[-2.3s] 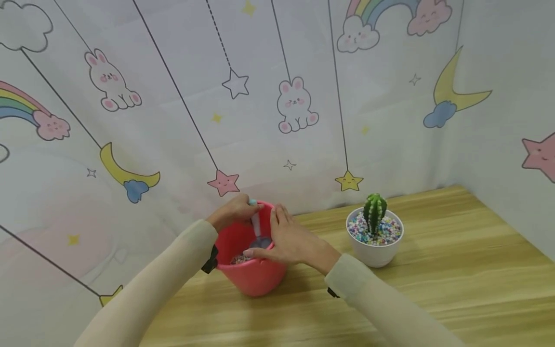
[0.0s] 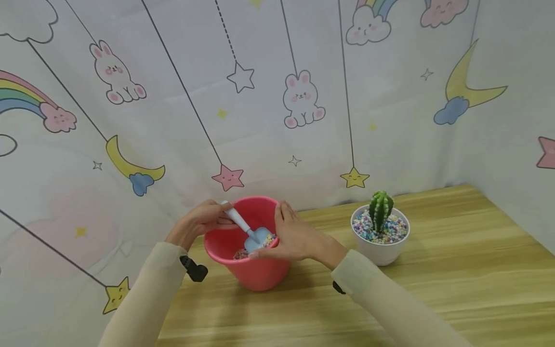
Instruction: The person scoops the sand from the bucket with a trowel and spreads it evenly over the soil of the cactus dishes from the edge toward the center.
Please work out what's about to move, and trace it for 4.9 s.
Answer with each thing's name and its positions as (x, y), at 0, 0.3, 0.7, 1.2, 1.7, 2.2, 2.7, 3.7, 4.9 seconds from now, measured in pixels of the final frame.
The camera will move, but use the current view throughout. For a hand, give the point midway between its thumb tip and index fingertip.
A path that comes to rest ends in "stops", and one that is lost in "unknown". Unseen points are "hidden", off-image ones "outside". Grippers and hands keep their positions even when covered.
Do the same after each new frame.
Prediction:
light blue trowel: (250, 231) (247, 229) (242, 221) (237, 215) (236, 214) (237, 215) (247, 213) (281, 213) (321, 207)
left hand: (234, 208) (230, 206) (220, 201) (213, 199) (208, 196) (210, 196) (218, 192) (249, 191) (290, 186)
right hand: (260, 227) (260, 228) (260, 227) (260, 227) (259, 227) (263, 225) (281, 218) (339, 226) (392, 218)

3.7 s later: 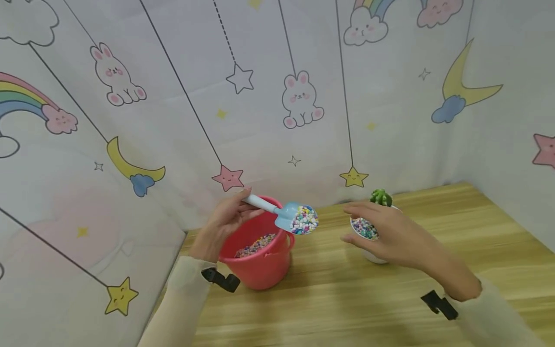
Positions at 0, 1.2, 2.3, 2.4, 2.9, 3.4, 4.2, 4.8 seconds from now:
light blue trowel: (281, 212) (320, 206) (330, 204) stops
left hand: (248, 190) (289, 185) (299, 183) (299, 182) (301, 182) (304, 182) stops
right hand: (338, 224) (391, 215) (381, 221) (382, 221) (383, 222) (381, 222) (380, 223) (381, 226)

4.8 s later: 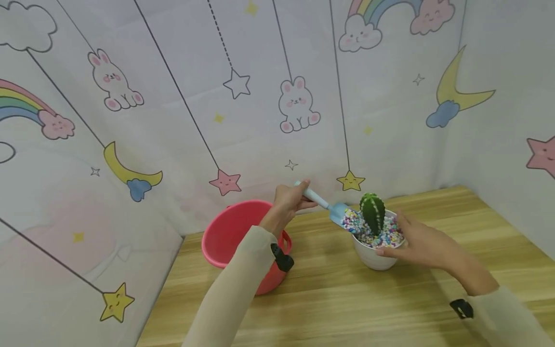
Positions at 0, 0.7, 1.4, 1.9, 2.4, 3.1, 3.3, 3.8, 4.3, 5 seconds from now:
light blue trowel: (330, 207) (329, 207) (327, 205) (328, 205) (331, 207) (316, 198) (304, 191) (266, 189) (247, 197) (236, 215)
left hand: (303, 185) (305, 183) (304, 182) (307, 181) (314, 181) (293, 169) (279, 163) (243, 162) (225, 172) (220, 191)

